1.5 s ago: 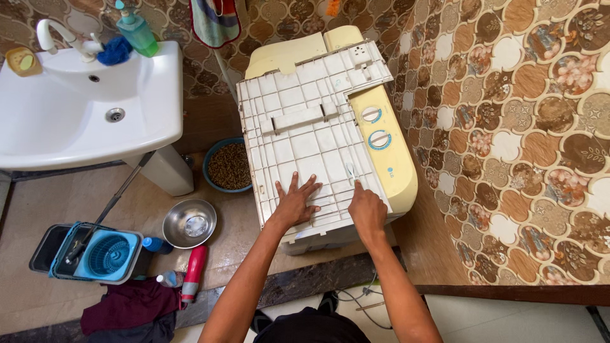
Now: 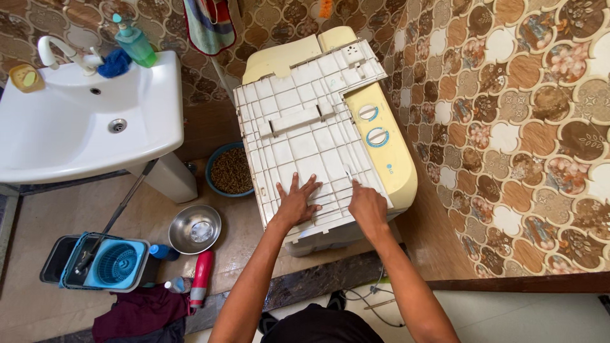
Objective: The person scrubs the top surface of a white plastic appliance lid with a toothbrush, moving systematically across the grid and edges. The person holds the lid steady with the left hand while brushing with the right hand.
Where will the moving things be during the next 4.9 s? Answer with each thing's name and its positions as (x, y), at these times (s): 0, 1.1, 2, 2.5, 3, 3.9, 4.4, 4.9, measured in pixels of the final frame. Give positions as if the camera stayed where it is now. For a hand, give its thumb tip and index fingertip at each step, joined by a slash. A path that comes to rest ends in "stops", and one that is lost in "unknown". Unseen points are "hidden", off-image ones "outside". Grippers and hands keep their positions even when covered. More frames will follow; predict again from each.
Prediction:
white and blue toothbrush: (352, 177) (352, 176) (352, 188) (352, 184) (358, 182) (343, 164) (347, 169) (350, 181)
right hand: (357, 191)/(355, 185) (361, 195)/(358, 182) (358, 206)/(357, 190) (359, 203)/(358, 187) (365, 199)/(364, 184) (348, 175)/(346, 165) (353, 179)/(352, 169) (352, 199)/(351, 184)

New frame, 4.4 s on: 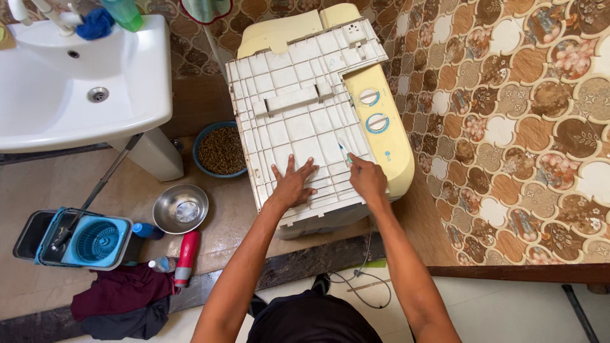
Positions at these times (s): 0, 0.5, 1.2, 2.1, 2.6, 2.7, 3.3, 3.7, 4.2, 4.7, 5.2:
white and blue toothbrush: (346, 153) (348, 166) (341, 149) (329, 154) (328, 152) (326, 150) (325, 149) (327, 148) (326, 147) (330, 145) (341, 160)
right hand: (351, 164)/(350, 154) (349, 184)/(349, 169) (346, 165)/(344, 154) (334, 166)/(332, 157) (332, 163)/(331, 155) (329, 158)/(328, 151) (329, 163)/(329, 151) (330, 166)/(331, 152) (338, 160)/(335, 145) (340, 158)/(337, 147) (345, 176)/(345, 166)

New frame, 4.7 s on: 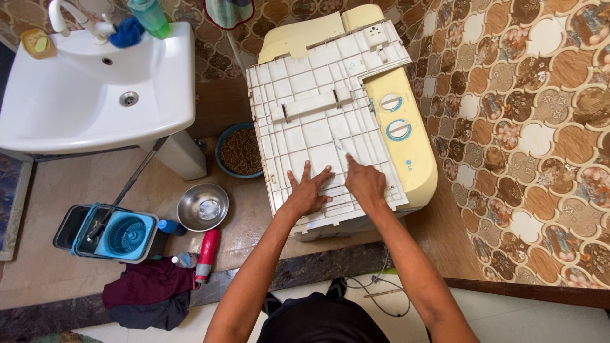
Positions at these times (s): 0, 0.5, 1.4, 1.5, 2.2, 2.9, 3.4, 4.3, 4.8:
white and blue toothbrush: (344, 152) (356, 168) (349, 180) (355, 172) (348, 182) (334, 178) (335, 159) (333, 164) (340, 157)
left hand: (331, 202)/(333, 173) (331, 202)/(332, 173) (330, 201)/(333, 174) (330, 201)/(332, 174) (335, 207)/(313, 165) (329, 198)/(311, 166) (328, 201)/(310, 167) stops
right hand: (354, 165)/(352, 154) (359, 184)/(359, 174) (356, 192)/(356, 181) (356, 191)/(356, 180) (352, 201)/(352, 187) (331, 196)/(331, 184) (330, 184)/(334, 167) (335, 178)/(334, 166) (339, 176)/(340, 163)

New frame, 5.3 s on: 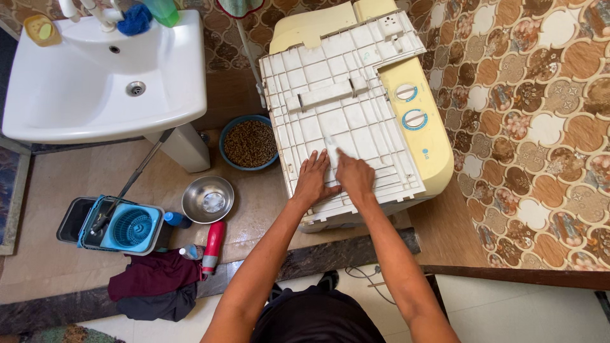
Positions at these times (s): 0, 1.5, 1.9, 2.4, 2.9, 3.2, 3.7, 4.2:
white and blue toothbrush: (336, 151) (337, 158) (352, 159) (354, 163) (352, 167) (340, 171) stops
right hand: (344, 159)/(344, 149) (345, 168)/(343, 158) (350, 177)/(350, 166) (353, 180)/(353, 168) (353, 181)/(353, 170) (350, 185)/(349, 172) (340, 184)/(339, 172) (339, 175)/(338, 165)

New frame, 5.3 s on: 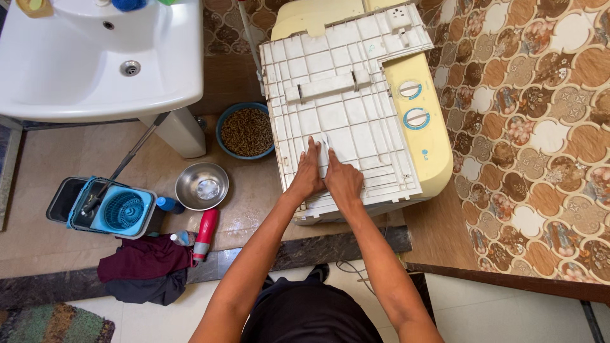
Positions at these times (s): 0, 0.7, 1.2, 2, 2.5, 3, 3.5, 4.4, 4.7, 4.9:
white plastic gridded appliance lid: (333, 109) (337, 109) (333, 108) (329, 107) (327, 107) (332, 106) (325, 108) (350, 117) (349, 112) (347, 113)
white and blue toothbrush: (328, 148) (330, 144) (351, 138) (356, 164) (346, 164) (356, 161) (356, 165) (339, 176) (335, 176) (334, 156)
left hand: (331, 183)/(308, 137) (330, 185)/(324, 144) (338, 189)/(321, 146) (338, 185)/(322, 141) (338, 184)/(321, 142) (289, 157)/(280, 150) (288, 165)/(285, 151) (304, 167)/(295, 143) (317, 175)/(310, 146) (317, 176)/(312, 148)
right hand: (330, 161)/(331, 150) (334, 161)/(333, 147) (357, 158)/(356, 141) (357, 182)/(359, 170) (346, 180)/(350, 166) (356, 181)/(359, 169) (357, 183)/(361, 171) (336, 193)/(341, 180) (331, 195)/(336, 182) (334, 174)/(339, 160)

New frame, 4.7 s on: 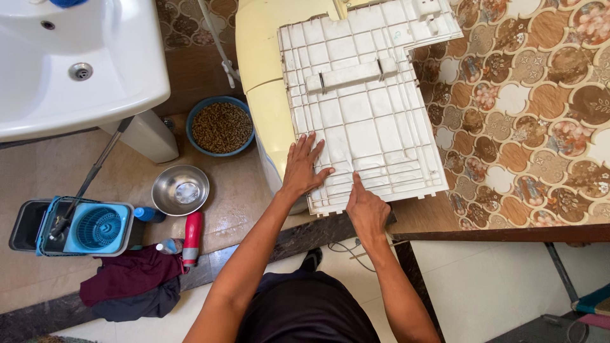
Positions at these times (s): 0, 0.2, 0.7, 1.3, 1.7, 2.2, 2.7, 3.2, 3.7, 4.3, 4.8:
white and blue toothbrush: (354, 170) (348, 149) (351, 153) (341, 148) (336, 148) (335, 145) (337, 143) (333, 143) (348, 136) (359, 132) (356, 137)
right hand: (353, 189)/(356, 174) (351, 167)/(353, 152) (352, 173)/(354, 159) (343, 170)/(344, 156) (335, 166)/(338, 150) (342, 160)/(343, 147) (338, 160)/(340, 145) (342, 157)/(342, 143) (343, 157)/(346, 141) (355, 154)/(358, 138) (356, 151)/(357, 138)

